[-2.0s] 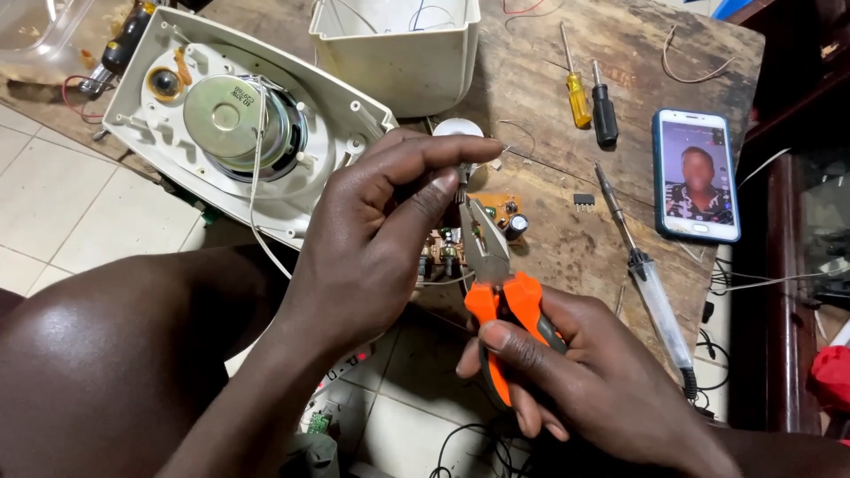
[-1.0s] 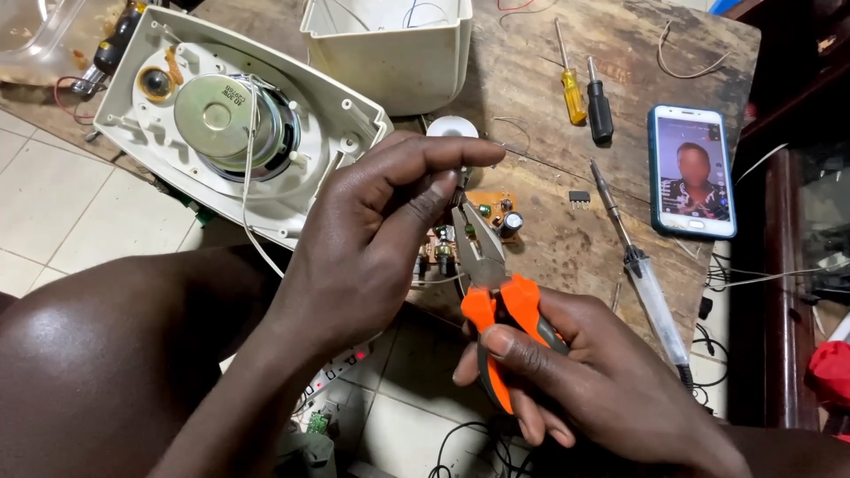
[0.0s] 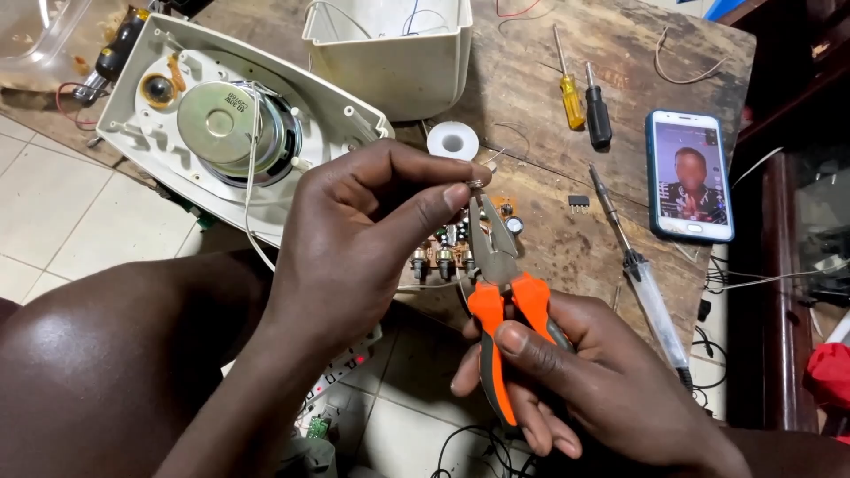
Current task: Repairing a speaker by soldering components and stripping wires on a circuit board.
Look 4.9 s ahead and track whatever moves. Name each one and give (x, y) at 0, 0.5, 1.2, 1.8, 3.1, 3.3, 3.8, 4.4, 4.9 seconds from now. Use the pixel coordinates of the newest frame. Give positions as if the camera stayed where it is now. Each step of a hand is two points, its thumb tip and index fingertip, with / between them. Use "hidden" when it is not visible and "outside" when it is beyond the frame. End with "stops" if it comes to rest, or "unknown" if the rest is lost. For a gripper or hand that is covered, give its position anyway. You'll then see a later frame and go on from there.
orange-handled pliers: (507, 297) (516, 298) (562, 255) (530, 272) (532, 269) (528, 273) (516, 276) (505, 280) (497, 283)
small black IC chip: (475, 187) (481, 203) (474, 197) (479, 190) (468, 182) (467, 185) (443, 187) hidden hidden
left hand: (457, 201)/(467, 184) (466, 219)/(475, 198) (456, 200)/(469, 175) (461, 204)/(466, 180) (452, 197)/(454, 170) (452, 198)/(465, 177) (455, 206)/(459, 176) (434, 184)/(467, 197) (370, 132)/(406, 148)
right hand: (511, 327)/(475, 346) (527, 332)/(484, 344) (553, 284)/(500, 269) (510, 301)/(514, 242) (533, 315)/(527, 241) (535, 322)/(528, 247) (535, 327)/(523, 255) (524, 331)/(505, 261) (516, 336)/(503, 253)

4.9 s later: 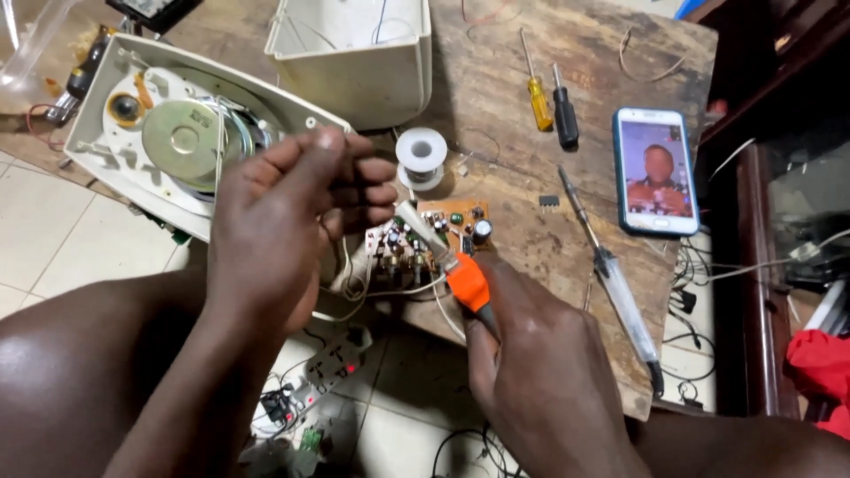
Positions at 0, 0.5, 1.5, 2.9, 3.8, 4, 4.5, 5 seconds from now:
orange-handled pliers: (467, 283) (485, 274) (460, 285) (484, 281) (460, 291) (457, 298) (475, 302) (535, 269)
small black IC chip: hidden (409, 196) hidden (407, 204) (392, 189) (389, 186) (413, 205) (395, 189)
left hand: (332, 138)/(370, 152) (395, 178)/(434, 190) (394, 179)/(424, 199) (397, 182)/(436, 197) (316, 134)/(349, 123) (372, 173)/(387, 172) (399, 189)/(412, 194) (376, 176)/(398, 177)
right hand: (488, 334)/(472, 253) (505, 321)/(490, 255) (469, 322)/(462, 282) (489, 323)/(479, 283) (449, 324)/(440, 344) (450, 333)/(439, 352) (471, 327)/(452, 363) (525, 298)/(506, 321)

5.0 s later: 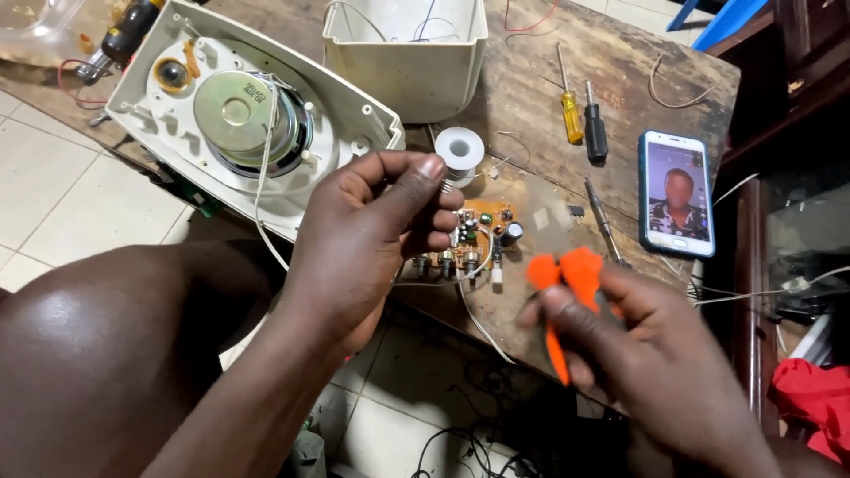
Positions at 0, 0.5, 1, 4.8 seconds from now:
orange-handled pliers: (564, 276) (566, 201) (517, 181) (515, 182)
small black IC chip: (445, 183) (449, 159) (422, 138) (493, 201)
left hand: (431, 169)/(447, 172) (431, 144)/(447, 142) (398, 122)/(413, 119) (476, 185)/(479, 181)
right hand: (553, 302)/(529, 324) (573, 226)/(573, 227) (540, 184)/(554, 162) unknown

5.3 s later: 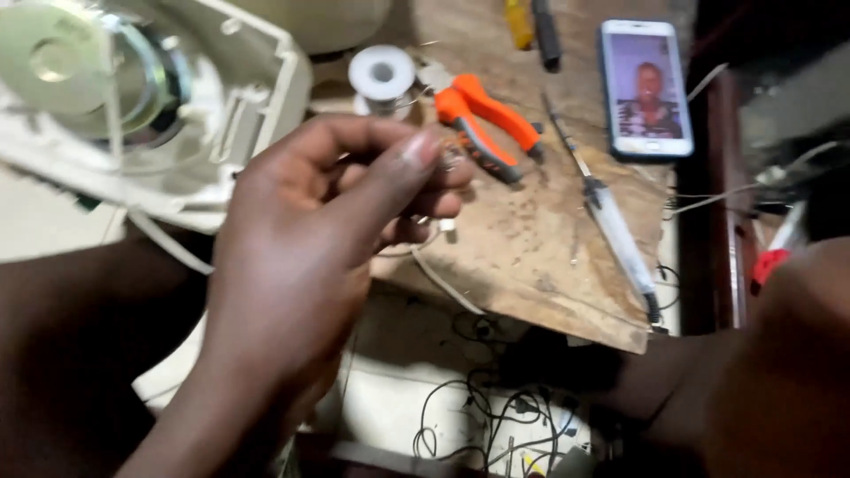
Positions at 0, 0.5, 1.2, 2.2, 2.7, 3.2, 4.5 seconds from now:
small black IC chip: (449, 159) (444, 158) (494, 232) (494, 248) stops
left hand: (420, 156)/(427, 153) (418, 141)/(443, 122) (481, 239)/(503, 203) (480, 243)/(499, 212) (480, 241)/(496, 210) stops

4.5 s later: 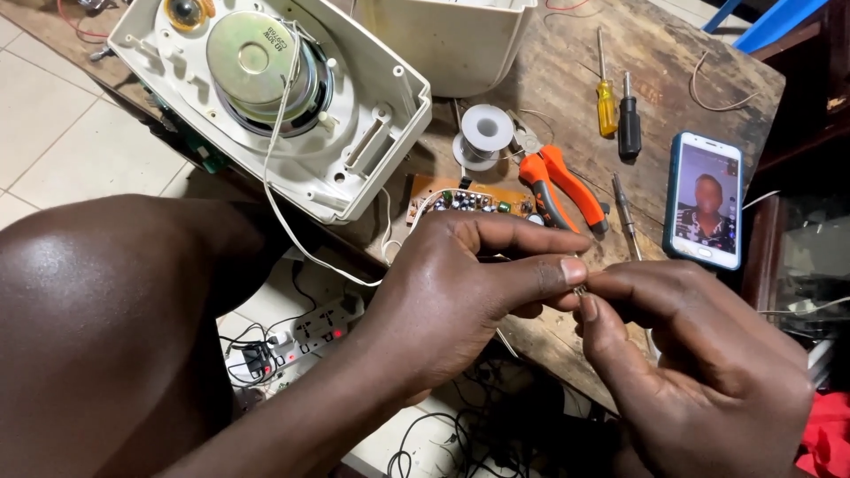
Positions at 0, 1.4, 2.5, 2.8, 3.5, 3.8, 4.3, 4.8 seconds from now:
small black IC chip: (580, 287) (593, 272) (594, 276) (596, 275) (599, 280) (603, 279) (593, 268) (591, 275)
left hand: (576, 280)/(583, 260) (577, 280)/(570, 283) (574, 285)/(568, 285) (576, 286)/(569, 284) (579, 288)/(569, 286) (582, 290)/(574, 286) (573, 291)/(569, 276) (576, 298)/(587, 275)
right hand: (581, 316)/(592, 283) (586, 290)/(613, 279) (596, 301)/(609, 283) (594, 302)/(614, 281) (601, 306)/(614, 288) (600, 307)/(618, 283) (610, 294)/(613, 278) (609, 295)/(608, 284)

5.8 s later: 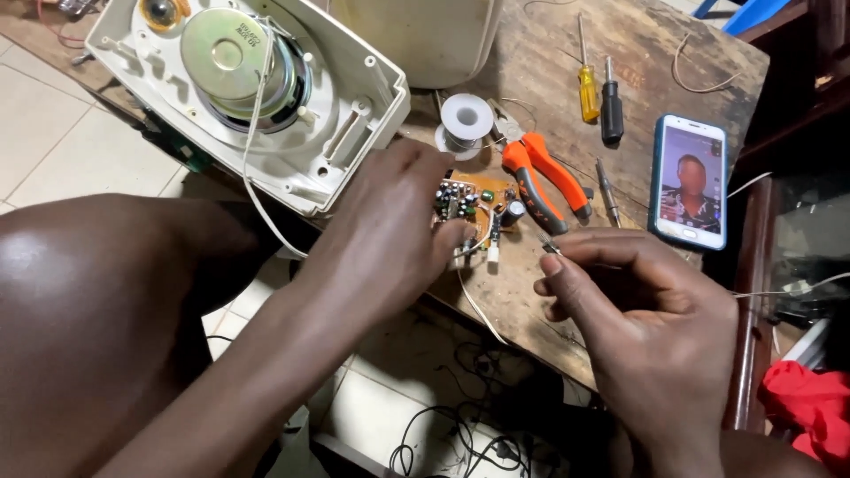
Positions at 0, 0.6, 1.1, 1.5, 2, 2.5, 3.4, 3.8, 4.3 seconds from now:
small black IC chip: (551, 247) (557, 246) (551, 248) (546, 249) (543, 252) (538, 253) (531, 255) (518, 244) (521, 239)
orange circuit board: (460, 204) (460, 204) (460, 204) (460, 204) (460, 204) (471, 206) (481, 210) (485, 217) (481, 221)
left hand: (455, 228)/(447, 169) (440, 237)/(453, 168) (448, 231)/(457, 192) (445, 226)/(447, 162) (427, 197)/(438, 170) (438, 198)/(438, 182) (456, 257)/(466, 172) (473, 208)/(458, 178) (480, 224)/(465, 192)
right hand: (555, 269)/(563, 259) (564, 264)/(567, 239) (557, 267)/(561, 243) (553, 269)/(554, 247) (549, 275)/(552, 249) (549, 274)/(548, 248) (532, 273)/(531, 253) (529, 264)/(528, 240) (525, 257)/(530, 240)

